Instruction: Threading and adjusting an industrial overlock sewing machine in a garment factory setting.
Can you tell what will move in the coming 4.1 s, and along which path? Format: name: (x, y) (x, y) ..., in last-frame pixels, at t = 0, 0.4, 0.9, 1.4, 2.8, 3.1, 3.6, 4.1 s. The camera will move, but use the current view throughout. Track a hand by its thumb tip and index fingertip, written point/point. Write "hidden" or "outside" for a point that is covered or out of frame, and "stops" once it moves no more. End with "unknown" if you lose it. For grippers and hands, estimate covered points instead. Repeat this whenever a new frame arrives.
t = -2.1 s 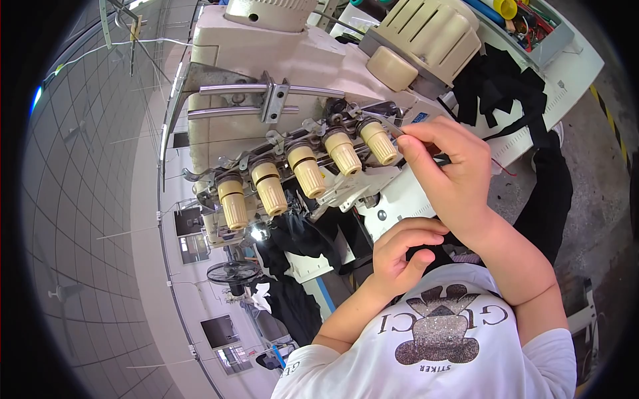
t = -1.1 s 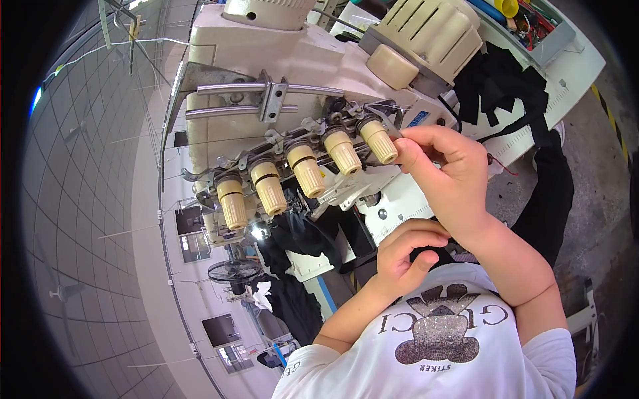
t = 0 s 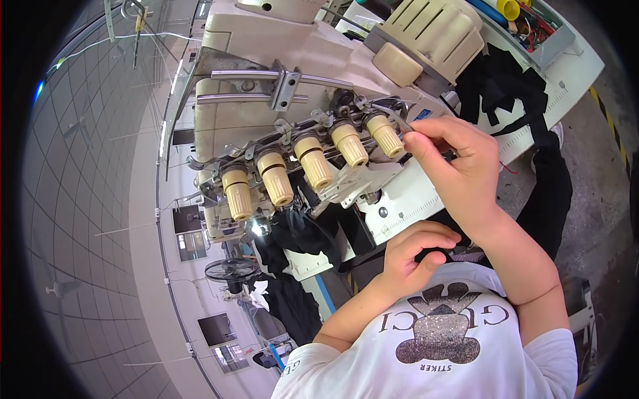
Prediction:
right hand: (410, 138)/(411, 131) (407, 137)/(406, 132) (405, 141)/(401, 134) (403, 143)/(396, 135) (409, 138)/(409, 128) (407, 141)/(407, 129) (412, 138)/(416, 127) (421, 142)/(425, 130)

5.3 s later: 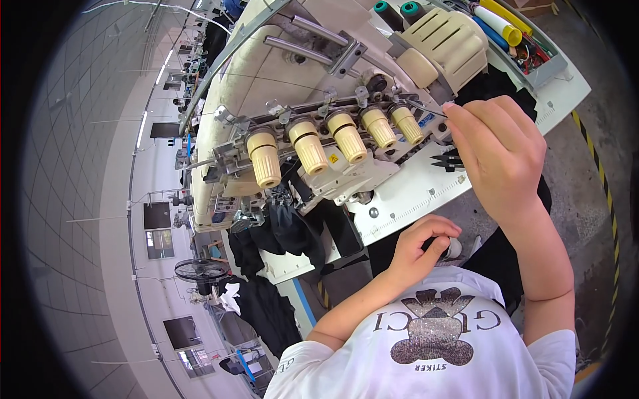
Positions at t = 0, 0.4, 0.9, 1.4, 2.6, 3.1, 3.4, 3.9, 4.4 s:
curved metal tweezers: (437, 113) (437, 112) (436, 112) (434, 111) (434, 115) (419, 153) (412, 174) (425, 176) (429, 180)
right hand: (459, 127)/(458, 111) (460, 123)/(455, 106) (461, 125)/(456, 108) (460, 124)/(454, 105) (456, 129)/(456, 119) (441, 165)/(435, 142) (439, 194)/(439, 182) (446, 185)/(447, 172) (438, 191)/(438, 182)

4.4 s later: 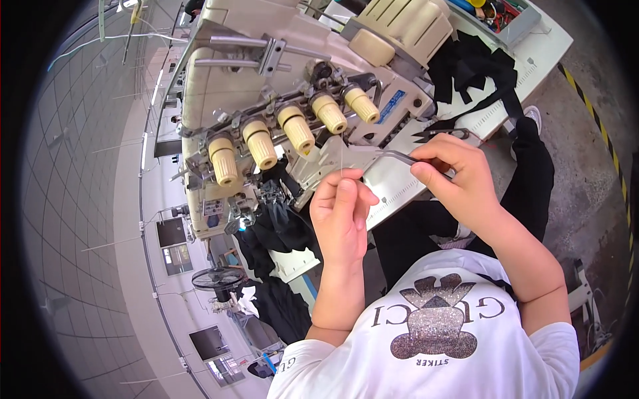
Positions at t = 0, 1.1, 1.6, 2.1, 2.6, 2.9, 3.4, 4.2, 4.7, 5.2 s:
curved metal tweezers: (405, 159) (384, 165) (411, 182) (400, 183) (390, 131) (381, 121) (364, 126) (364, 134) (376, 146) (378, 111)
left hand: (342, 179)/(355, 171) (382, 197)/(372, 184) (367, 189)/(362, 185) (370, 181)/(365, 180) (361, 161)/(350, 135) (361, 150)/(342, 118) (360, 147)/(341, 117) (341, 129)/(349, 130) (332, 135)/(351, 138) (341, 163)/(356, 151)
right hand: (416, 169)/(415, 159) (388, 171)/(378, 165) (412, 191)/(411, 176) (431, 195)/(418, 172) (413, 142)/(412, 136) (401, 131)/(402, 129) (374, 133)/(378, 129) (376, 147)/(375, 136) (414, 181)/(400, 149) (431, 137)/(414, 122)

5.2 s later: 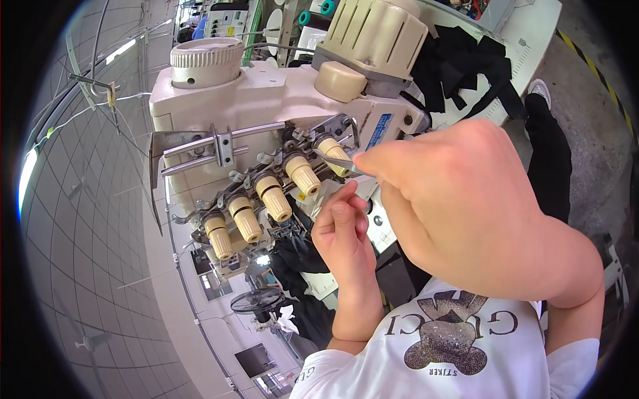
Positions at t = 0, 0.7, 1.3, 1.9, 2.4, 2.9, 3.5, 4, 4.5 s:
curved metal tweezers: (346, 165) (341, 170) (334, 168) (335, 172) (333, 180) (343, 186) (357, 195) stops
left hand: (336, 203)/(352, 185) (348, 201)/(357, 185) (350, 204)/(359, 189) (347, 204)/(361, 191) (355, 200)/(372, 205) (350, 204)/(366, 196) (349, 214)/(360, 201) (345, 216)/(358, 205) (342, 218)/(361, 205)
right hand: (409, 181)/(388, 166) (403, 198)/(404, 192) (393, 203)/(391, 190) (388, 221)/(380, 194) (385, 237)/(359, 188) (387, 223)/(373, 196) (376, 211)/(361, 183) (377, 205)/(364, 200) (383, 211)/(380, 210)

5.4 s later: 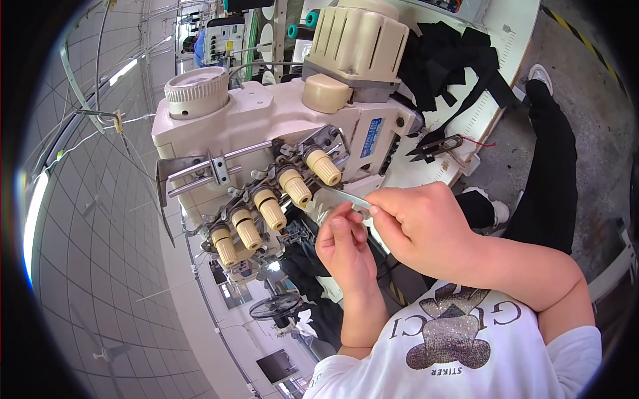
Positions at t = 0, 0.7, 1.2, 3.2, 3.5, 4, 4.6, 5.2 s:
curved metal tweezers: (358, 201) (415, 222) (364, 177) (406, 173) (420, 198) (411, 215) (403, 219) (400, 199)
left hand: (334, 218)/(346, 201) (341, 198)/(344, 185) (367, 170)/(373, 157) (340, 193)/(348, 180) (325, 198)/(342, 184) (322, 199)/(352, 193) (321, 198)/(354, 194) (325, 199)/(360, 195)
right hand: (376, 213)/(383, 217) (448, 230)/(442, 224) (393, 189)/(390, 179) (415, 184)/(416, 178) (432, 206)/(431, 202) (426, 225)/(434, 222) (415, 228)/(427, 229) (417, 214)/(418, 223)

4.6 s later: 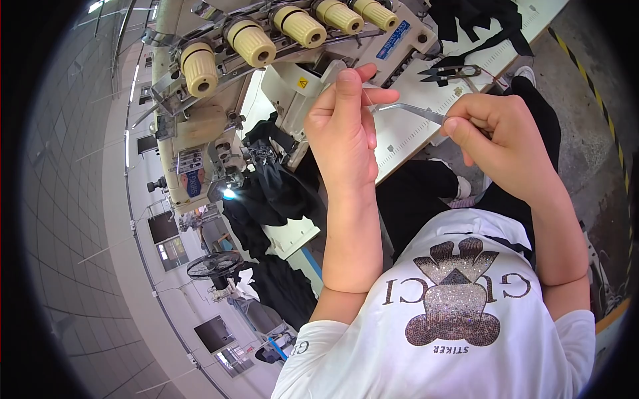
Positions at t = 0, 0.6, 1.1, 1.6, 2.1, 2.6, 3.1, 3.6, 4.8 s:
curved metal tweezers: (431, 116) (433, 91) (408, 72) (389, 70) (384, 64) (384, 65) (387, 65) hidden (381, 66)
left hand: (342, 66)/(376, 78) (344, 70)/(380, 83) (341, 72)/(350, 58) (335, 69)/(361, 65) (339, 63)/(333, 48) (337, 50)/(345, 50) stops
right hand: (449, 124)/(455, 134) (453, 108)/(446, 125) (419, 87)/(402, 100) (396, 76)/(379, 90) stops

